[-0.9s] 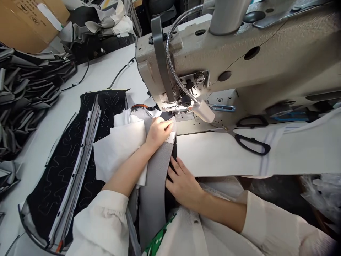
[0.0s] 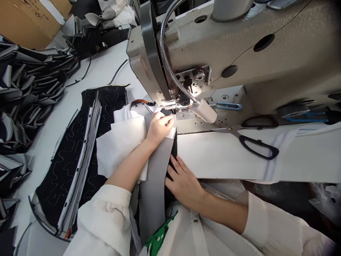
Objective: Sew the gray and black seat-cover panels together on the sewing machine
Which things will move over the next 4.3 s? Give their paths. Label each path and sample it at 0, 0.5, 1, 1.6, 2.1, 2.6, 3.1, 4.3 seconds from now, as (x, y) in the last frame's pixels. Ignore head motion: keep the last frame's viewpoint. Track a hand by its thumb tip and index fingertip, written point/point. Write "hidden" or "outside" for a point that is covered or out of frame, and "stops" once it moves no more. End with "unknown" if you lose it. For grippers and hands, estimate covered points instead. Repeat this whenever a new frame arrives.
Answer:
gray and black seat-cover panels: (127, 171) (125, 171) (126, 169) (131, 164) (132, 164) (129, 165) (118, 171) (126, 159)
left hand: (171, 118)/(173, 117) (178, 145)/(174, 125) (167, 145)/(173, 125) (172, 144)/(173, 121) (172, 135)/(174, 117) (150, 168)/(157, 152) (104, 168)/(109, 157) (164, 156)/(170, 134)
right hand: (166, 178)/(162, 172) (165, 197)/(164, 192) (167, 205)/(166, 202) (171, 183)/(169, 181) (173, 169)/(172, 167) (176, 158)/(173, 156) (161, 186)/(156, 187) (150, 201)/(152, 204)

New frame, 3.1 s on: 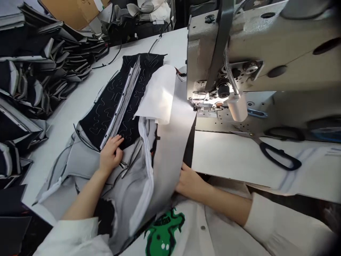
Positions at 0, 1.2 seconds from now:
gray and black seat-cover panels: (133, 153) (146, 142)
left hand: (119, 148)/(125, 139) (181, 147)/(190, 129)
right hand: (171, 176)/(165, 177) (162, 186)/(163, 189)

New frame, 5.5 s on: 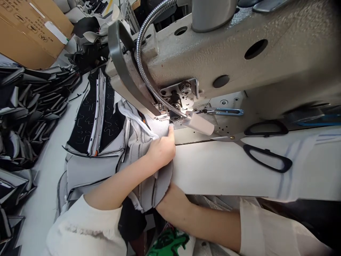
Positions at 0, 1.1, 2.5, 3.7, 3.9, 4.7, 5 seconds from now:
gray and black seat-cover panels: (128, 149) (119, 165) (127, 157) (131, 152) (127, 157) (125, 147) (125, 147)
left hand: (168, 143)/(169, 125) (162, 158)/(169, 141) (167, 142)/(170, 127) (145, 161)/(145, 142) (142, 152)/(148, 138) (130, 129)/(133, 133) (151, 138)/(155, 132)
right hand: (144, 197)/(139, 199) (160, 212)/(159, 208) (180, 197)/(171, 190) (207, 137)/(197, 134) (184, 160)/(174, 161) (159, 137)/(162, 135) (136, 184)/(147, 192)

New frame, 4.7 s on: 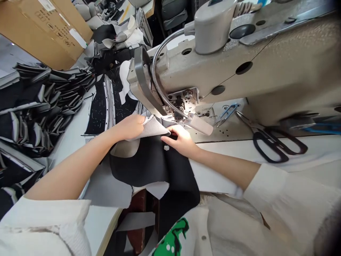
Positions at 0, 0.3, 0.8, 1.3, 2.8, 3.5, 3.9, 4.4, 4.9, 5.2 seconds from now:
left hand: (138, 127)/(141, 130) (156, 136)/(160, 131) (155, 141)/(164, 136) (165, 144)/(173, 134) (164, 142)/(172, 127) (164, 141)/(168, 135) (171, 143)/(175, 137) (172, 137)/(174, 131) stops
right hand: (164, 135)/(167, 134) (142, 173)/(150, 181) (190, 166)/(176, 164) (183, 169)/(174, 168) (180, 179)/(166, 175) (166, 179)/(157, 172) (167, 173)/(163, 172) (173, 165)/(169, 167) (183, 130)/(177, 125) (179, 129)/(175, 125)

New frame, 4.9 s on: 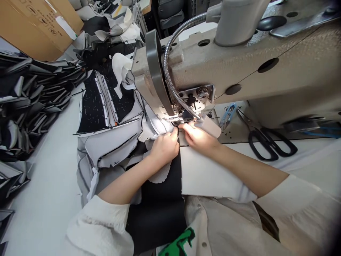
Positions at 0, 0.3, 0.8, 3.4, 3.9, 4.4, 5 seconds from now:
left hand: (174, 140)/(175, 127) (173, 141)/(175, 129) (165, 151)/(173, 134) (175, 141)/(174, 130) (171, 146)/(173, 130) unknown
right hand: (185, 132)/(177, 126) (180, 131)/(176, 126) (181, 176)/(173, 168) (186, 136)/(178, 132) (179, 178)/(173, 174) (183, 187)/(173, 173) (183, 183)/(176, 173)

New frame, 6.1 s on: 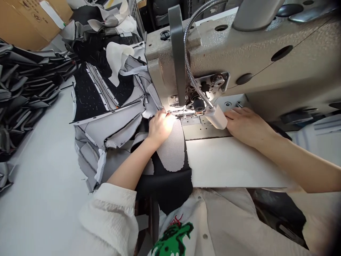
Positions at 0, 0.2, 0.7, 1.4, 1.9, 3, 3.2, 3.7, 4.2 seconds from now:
blue thread snips: (227, 117) (225, 125) (218, 146) (186, 127) (185, 127) (180, 123) (180, 121) (182, 126) (180, 123)
right hand: (228, 121)/(219, 124) (220, 128)/(218, 124) (221, 147)/(218, 137) (186, 125)/(180, 132) (185, 124)/(183, 130) (179, 121)/(178, 123) (179, 121)/(179, 122) (181, 123)/(179, 127) (180, 121)/(178, 124)

